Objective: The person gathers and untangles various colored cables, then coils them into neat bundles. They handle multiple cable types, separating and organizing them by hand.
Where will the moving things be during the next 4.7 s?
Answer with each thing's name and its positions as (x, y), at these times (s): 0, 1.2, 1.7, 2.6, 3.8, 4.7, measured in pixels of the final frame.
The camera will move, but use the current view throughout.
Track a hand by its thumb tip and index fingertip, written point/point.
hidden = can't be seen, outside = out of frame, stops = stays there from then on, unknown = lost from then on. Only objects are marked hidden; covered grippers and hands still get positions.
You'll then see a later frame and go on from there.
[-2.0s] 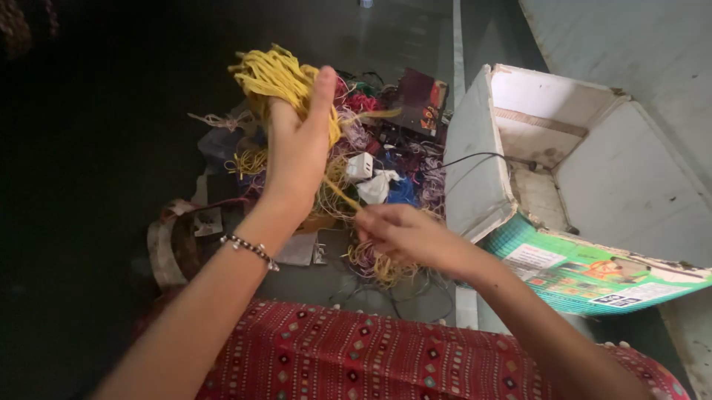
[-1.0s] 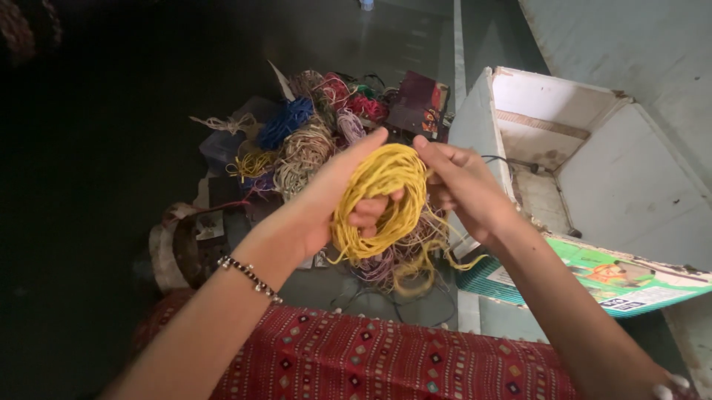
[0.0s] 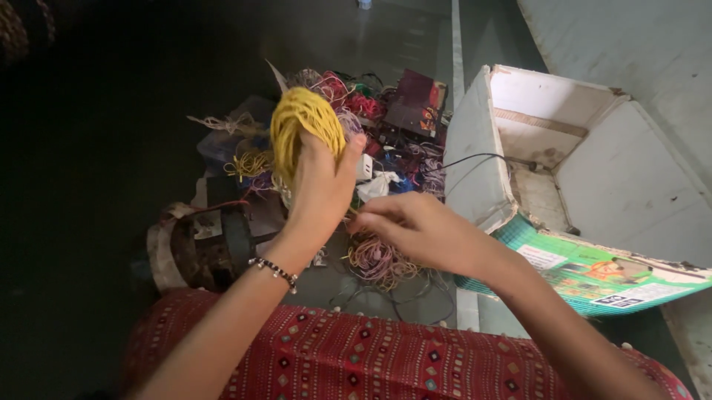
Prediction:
yellow cable coil: (305, 128) (349, 242) (338, 186) (351, 126) (377, 237) (358, 181)
left hand: (359, 137)/(325, 128) (368, 200)/(376, 236) (380, 245)/(350, 219) (365, 59)/(365, 97) (423, 220)/(391, 252) (378, 165)/(381, 176)
right hand: (364, 222)/(354, 229) (450, 146)/(447, 136) (383, 242)/(382, 158) (395, 162)/(385, 177) (404, 163)/(413, 180) (404, 178)/(407, 171)

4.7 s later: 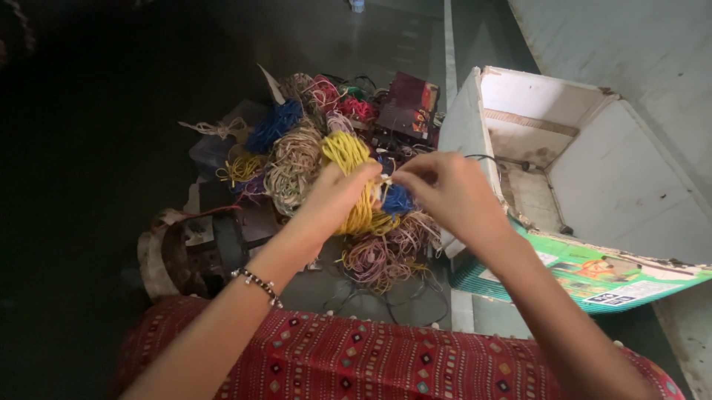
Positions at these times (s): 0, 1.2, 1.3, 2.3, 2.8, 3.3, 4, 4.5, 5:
yellow cable coil: (354, 183) (360, 198) (360, 199) (507, 133) (523, 187) (548, 250) hidden hidden hidden
left hand: (373, 168)/(377, 178) (365, 206)/(378, 197) (362, 207)/(370, 197) (500, 130)/(492, 111) (499, 186)/(486, 181) (495, 213)/(497, 213) (504, 209)/(508, 209) (527, 178)/(521, 178) (353, 175)/(345, 163)
right hand: (399, 180)/(403, 173) (403, 188)/(387, 183) (376, 206)/(381, 184) (527, 120)/(508, 120) (517, 187)/(528, 170) (539, 255)/(552, 244) (529, 284)/(516, 266) (517, 188)/(517, 170) (375, 170)/(366, 154)

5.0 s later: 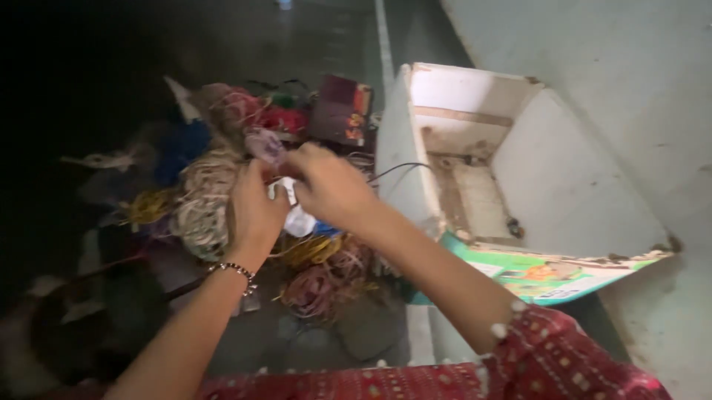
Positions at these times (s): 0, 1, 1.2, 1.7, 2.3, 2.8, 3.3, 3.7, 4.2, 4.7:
green and white twisted wire: (205, 243) (247, 170) (272, 117) (316, 94) (340, 110) (300, 95) (273, 115) (265, 227) (318, 137) (279, 214)
left hand: (281, 186)/(270, 173) (240, 127)/(239, 124) (233, 89)/(239, 81) (283, 100)/(285, 120) (353, 170)/(343, 178) (283, 114)/(304, 131) (248, 138)/(251, 138) (318, 150)/(280, 78) (261, 166)/(266, 180) (308, 153)/(301, 155)
right hand: (300, 180)/(288, 163) (251, 175)/(248, 168) (279, 123)/(294, 137) (392, 43)/(371, 68) (373, 46)/(352, 55) (330, 116)/(342, 143) (316, 117)/(315, 139) (318, 110)/(306, 129) (457, 62)/(435, 82) (329, 172)/(311, 135)

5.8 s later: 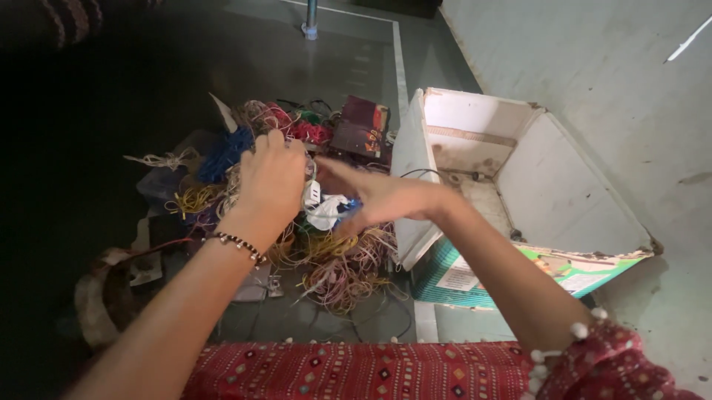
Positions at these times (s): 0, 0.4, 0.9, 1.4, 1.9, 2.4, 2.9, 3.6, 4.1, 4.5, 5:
green and white twisted wire: (309, 178) (295, 251) (308, 207) (348, 158) (334, 170) (322, 164) (340, 132) (324, 168) (345, 132) (338, 130) (366, 73)
left hand: (291, 182)/(293, 155) (301, 179)/(311, 165) (310, 179)/(308, 151) (322, 164)/(321, 181) (333, 150)/(321, 183) (313, 143)/(303, 163) (295, 132)/(293, 172) (321, 138)/(310, 159) (323, 141)/(315, 147) (333, 122)/(316, 132) (328, 109)/(327, 149)
right hand: (339, 220)/(320, 148) (329, 185)/(320, 180) (323, 194)/(318, 203) (399, 156)/(388, 162) (338, 170)/(337, 181) (371, 192)/(369, 172) (388, 110)/(374, 128) (318, 158)/(306, 146) (362, 132)/(354, 142) (334, 137)/(320, 115) (420, 51)/(416, 55)

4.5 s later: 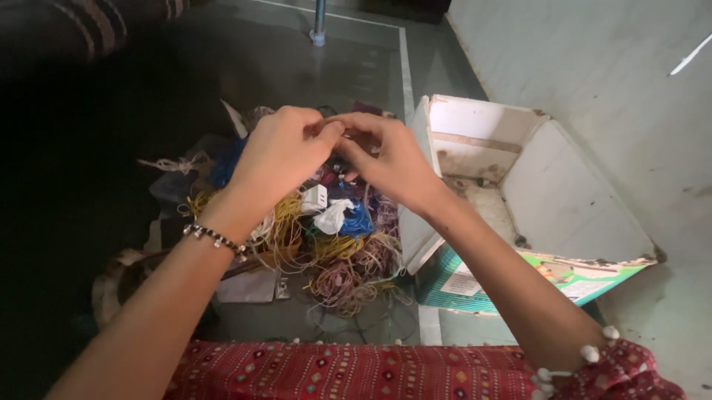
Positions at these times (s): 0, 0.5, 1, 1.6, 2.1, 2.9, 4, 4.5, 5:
green and white twisted wire: (343, 136) (370, 81) (350, 137) (384, 203) (350, 197) (344, 189) (367, 218) (364, 253) (339, 177)
left hand: (337, 128)/(321, 137) (333, 116)/(332, 155) (336, 156)/(359, 197) (353, 214)/(370, 245) (325, 214)/(329, 211) (301, 200)/(291, 209) (359, 173)/(352, 204) (317, 128)/(336, 160) (200, 98)/(227, 116)
right hand: (339, 142)/(325, 120) (423, 59)/(419, 62) (359, 182)/(351, 67) (416, 198)/(409, 181) (383, 246)/(394, 185) (402, 196)/(403, 159) (345, 177)/(330, 194) (321, 147)/(305, 158) (386, 200)/(372, 207)

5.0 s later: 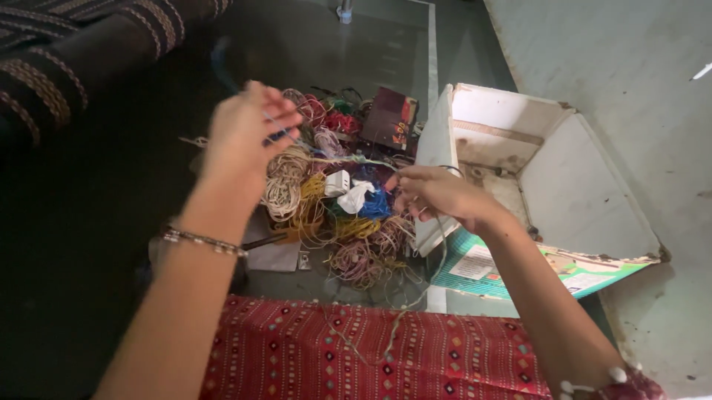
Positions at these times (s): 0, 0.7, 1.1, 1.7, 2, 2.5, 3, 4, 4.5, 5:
green and white twisted wire: (362, 161) (327, 169) (344, 180) (379, 126) (343, 148) (330, 160) (362, 160) (294, 118) (360, 168) (319, 158)
left hand: (246, 83)/(268, 100) (270, 84)/(290, 103) (322, 98)/(323, 80) (348, 121)/(358, 144) (303, 71)/(320, 83) (318, 121)/(325, 111) (354, 162)/(355, 185) (322, 147)/(314, 130) (358, 166)/(358, 188) (277, 139)/(290, 145)
right hand: (402, 185)/(389, 190) (352, 170)/(341, 174) (362, 175)/(357, 185) (404, 126)/(400, 143) (349, 158)/(332, 178) (339, 168)/(339, 175) (371, 147)/(379, 149) (339, 182)/(339, 186) (373, 150)/(378, 161) (343, 184)/(338, 203)

